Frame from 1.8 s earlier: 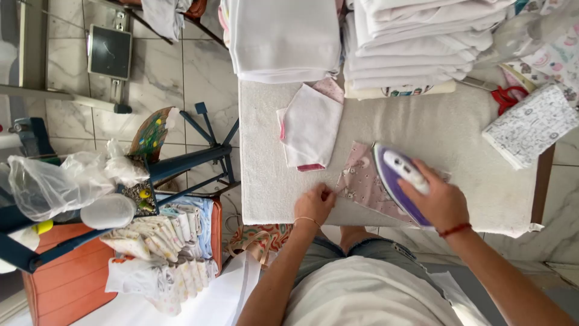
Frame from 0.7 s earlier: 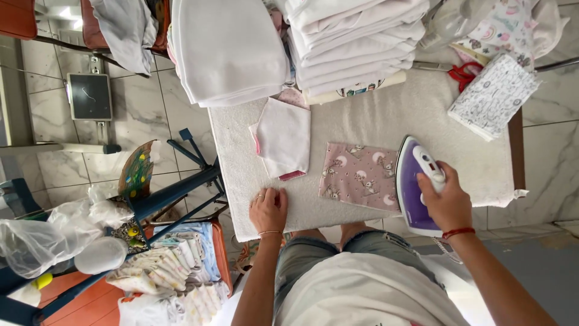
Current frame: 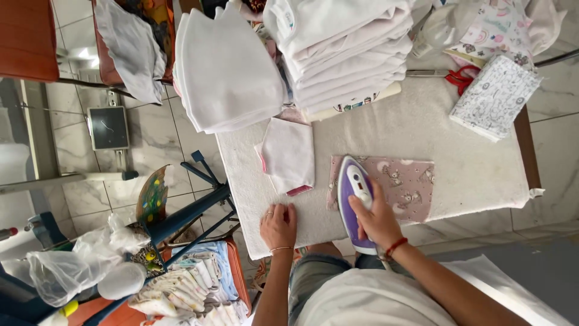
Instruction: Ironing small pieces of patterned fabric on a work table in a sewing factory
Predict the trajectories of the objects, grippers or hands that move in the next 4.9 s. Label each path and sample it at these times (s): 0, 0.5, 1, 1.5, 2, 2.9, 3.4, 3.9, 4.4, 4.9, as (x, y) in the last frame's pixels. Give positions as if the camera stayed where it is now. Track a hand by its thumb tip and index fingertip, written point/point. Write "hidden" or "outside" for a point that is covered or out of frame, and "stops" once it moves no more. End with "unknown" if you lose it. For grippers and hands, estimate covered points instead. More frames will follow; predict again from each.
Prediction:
purple and white iron: (357, 204) (353, 194) (465, 207) (514, 206) (504, 204) (484, 199) (372, 201) (340, 207) (346, 224) (388, 213)
dusty pink animal-print fabric piece: (391, 187) (391, 187) (374, 187) (430, 171) (409, 126) stops
dark rose fabric piece with white back: (288, 157) (288, 157) (288, 157) (288, 157) (287, 159) (356, 202) stops
left hand: (290, 206)/(287, 215) (292, 207)/(288, 216) (342, 191)/(333, 181) (463, 166)/(445, 168) (270, 166)/(252, 156) (403, 259)/(405, 231) (317, 218)/(306, 219) (291, 225)/(288, 226) (287, 222)/(286, 224) (309, 228)/(306, 229)
right hand: (349, 198)/(366, 180) (341, 193)/(356, 170) (471, 194)/(487, 186) (520, 192)/(525, 185) (511, 188)/(519, 178) (493, 184)/(500, 173) (361, 218)/(354, 192) (334, 209)/(331, 182) (339, 247)/(328, 219) (384, 228)/(376, 198)

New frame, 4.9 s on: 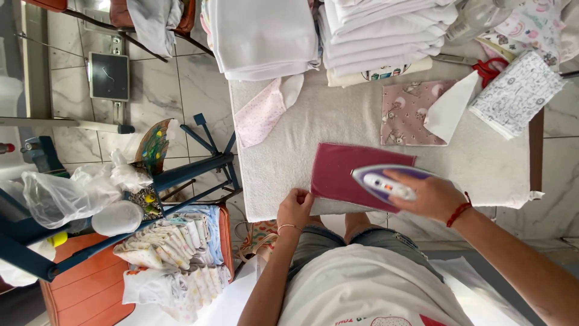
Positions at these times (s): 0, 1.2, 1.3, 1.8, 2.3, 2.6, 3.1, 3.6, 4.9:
purple and white iron: (398, 185) (453, 199) (474, 197) (494, 183) stops
dark rose fabric piece with white back: (360, 176) (360, 176) (360, 176) (364, 179) (363, 165) (416, 114) stops
pale pink speckled fabric piece: (265, 110) (265, 110) (265, 110) (265, 110) (265, 110) (268, 104) (354, 163) (354, 164) (327, 168)
left hand: (313, 196)/(308, 198) (379, 201)/(386, 177) (367, 196)/(367, 163) (362, 186)/(359, 153) (340, 182)/(320, 147) (277, 122)/(244, 100) (350, 159)/(347, 160) (351, 165)/(351, 165) (286, 196)/(280, 186)
right hand: (390, 201)/(387, 172) (451, 188)/(466, 170) (474, 185)/(490, 169) (405, 172)/(416, 165) (405, 154)/(410, 144) (474, 110)/(518, 75) (361, 151)/(355, 135) (348, 162)/(353, 139) (510, 174)/(551, 165)

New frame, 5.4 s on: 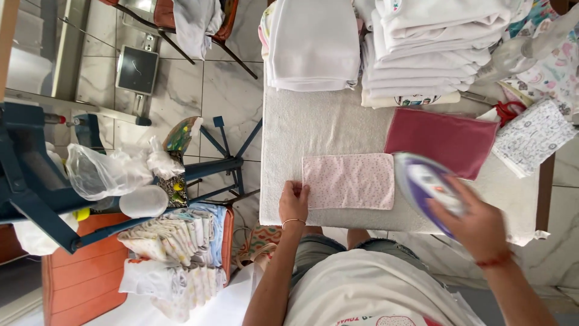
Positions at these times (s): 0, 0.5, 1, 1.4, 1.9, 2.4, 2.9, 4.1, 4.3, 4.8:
purple and white iron: (434, 195) (359, 200) (334, 188) (320, 191) (322, 181) (362, 189) (333, 188) (450, 215) (487, 223) (494, 214)
pale pink speckled fabric piece: (348, 181) (345, 180) (345, 180) (345, 180) (345, 180) (345, 180) (345, 180) (351, 181) (354, 183) (357, 164)
left hand: (306, 187)/(303, 188) (303, 208)/(298, 210) (289, 212)/(286, 211) (276, 211)/(274, 212) (277, 211)/(277, 213) (278, 210)/(278, 212) (280, 209)/(280, 211) (311, 163)/(298, 158) (328, 184)/(312, 184) (345, 162)/(342, 151)
right hand: (432, 207)/(446, 178) (355, 218)/(344, 200) (338, 202)/(332, 183) (322, 203)/(314, 182) (317, 184)/(321, 161) (354, 178)/(373, 164) (321, 200)/(320, 174) (438, 212)/(446, 188) (467, 223)/(474, 198) (443, 171)/(439, 160)

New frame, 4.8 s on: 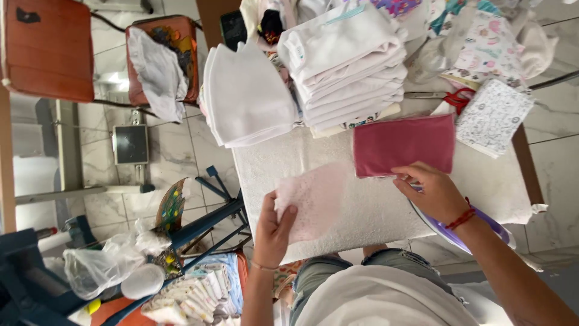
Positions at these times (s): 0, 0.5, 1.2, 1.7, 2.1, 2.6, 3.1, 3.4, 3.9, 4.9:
dusty pink animal-print fabric piece: (443, 109) (443, 109) (443, 109) (443, 109) (443, 109) (405, 144) (389, 152) (329, 198) (322, 189) (342, 240)
dark rose fabric piece with white back: (404, 145) (404, 145) (406, 146) (374, 187) (328, 199) (330, 191) (315, 189) (272, 200) (276, 188) hidden
pale pink speckled fabric piece: (312, 201) (328, 204) (323, 201) (315, 196) (317, 191) (297, 186) (318, 220) hidden hidden hidden
left hand: (293, 207)/(291, 195) (354, 230)/(358, 219) (313, 195)/(310, 183) (315, 201)/(317, 199) (325, 212)/(323, 190) (304, 209)/(299, 196) (301, 210)/(305, 206) (279, 204)/(300, 190) (289, 209)/(274, 199) (258, 197)/(328, 180)
right hand: (397, 183)/(393, 172) (369, 165)/(352, 155) (362, 145)/(353, 147) (362, 206)/(363, 209) (318, 201)/(312, 199) (398, 156)/(402, 141) (386, 175)/(397, 160) (361, 202)/(359, 182) (360, 181)/(357, 169) (376, 260)/(366, 231)

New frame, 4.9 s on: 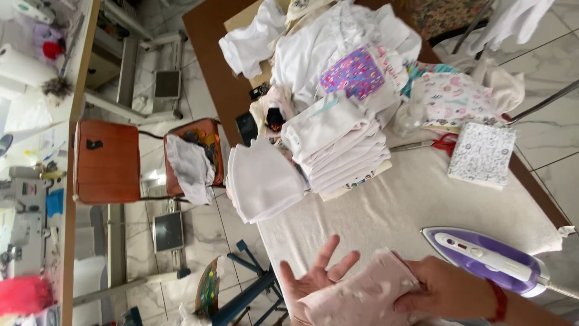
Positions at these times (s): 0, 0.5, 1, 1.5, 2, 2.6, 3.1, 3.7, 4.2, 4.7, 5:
dusty pink animal-print fabric piece: (362, 293) (433, 263) (447, 272) (491, 149) (465, 171) stops
purple floral fabric piece: (353, 73) (353, 73) (353, 73) (353, 73) (343, 74) (335, 65) (328, 254) (344, 251) (360, 265) (347, 234) (416, 211)
lilac striped fabric piece: hidden hidden hidden hidden hidden hidden (297, 247) (330, 255) (330, 276) (297, 255) (292, 242)
left hand: (280, 264)/(337, 239) (405, 271)/(377, 258) (419, 267)/(413, 247) (382, 255)/(376, 237) (326, 261)/(323, 249) (317, 267)/(312, 252) (296, 246)/(324, 229) (328, 262)/(342, 251) (308, 268)/(322, 265) (263, 255)/(261, 257) (271, 253)/(263, 254)
right hand: (391, 308)/(380, 282) (455, 280)/(444, 258) (459, 282)/(447, 260) (456, 166)/(454, 165) (369, 85)/(342, 76) (342, 57)/(348, 56) (342, 253)/(322, 251) (344, 268)/(345, 267) (355, 265)/(356, 261) (363, 225)/(361, 223) (413, 201)/(413, 200)

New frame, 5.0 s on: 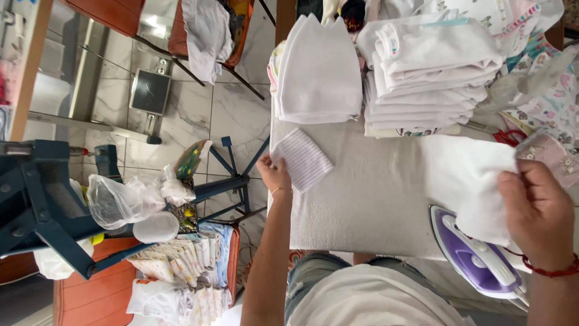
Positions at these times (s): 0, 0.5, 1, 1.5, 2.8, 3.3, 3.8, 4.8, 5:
purple and white iron: (475, 256) (475, 256) (470, 251) (409, 210) (463, 220) (485, 223) (483, 222) (507, 235) (507, 235)
purple floral fabric piece: (470, 186) (390, 195) (388, 197) (390, 198) (390, 198) (390, 198) (390, 198) (389, 198) (425, 174)
lilac striped fabric piece: (302, 159) (300, 160) (300, 160) (300, 160) (302, 161) (315, 160) (325, 194) (294, 248) (319, 253)
left hand: (280, 159)/(270, 157) (320, 210)/(323, 207) (352, 226)/(348, 233) (348, 235)/(345, 236) (293, 182)/(292, 178) (318, 130)/(311, 126) (338, 231)/(337, 231) (266, 246)/(270, 247) (314, 237)/(317, 241)
right hand: (506, 174)/(501, 173) (470, 239)/(486, 222) (457, 246)/(466, 224) (399, 230)/(385, 211) (458, 202)/(473, 197) (483, 204)/(504, 199) (481, 204)/(500, 200) (417, 181)/(424, 193) (470, 163)/(479, 162)

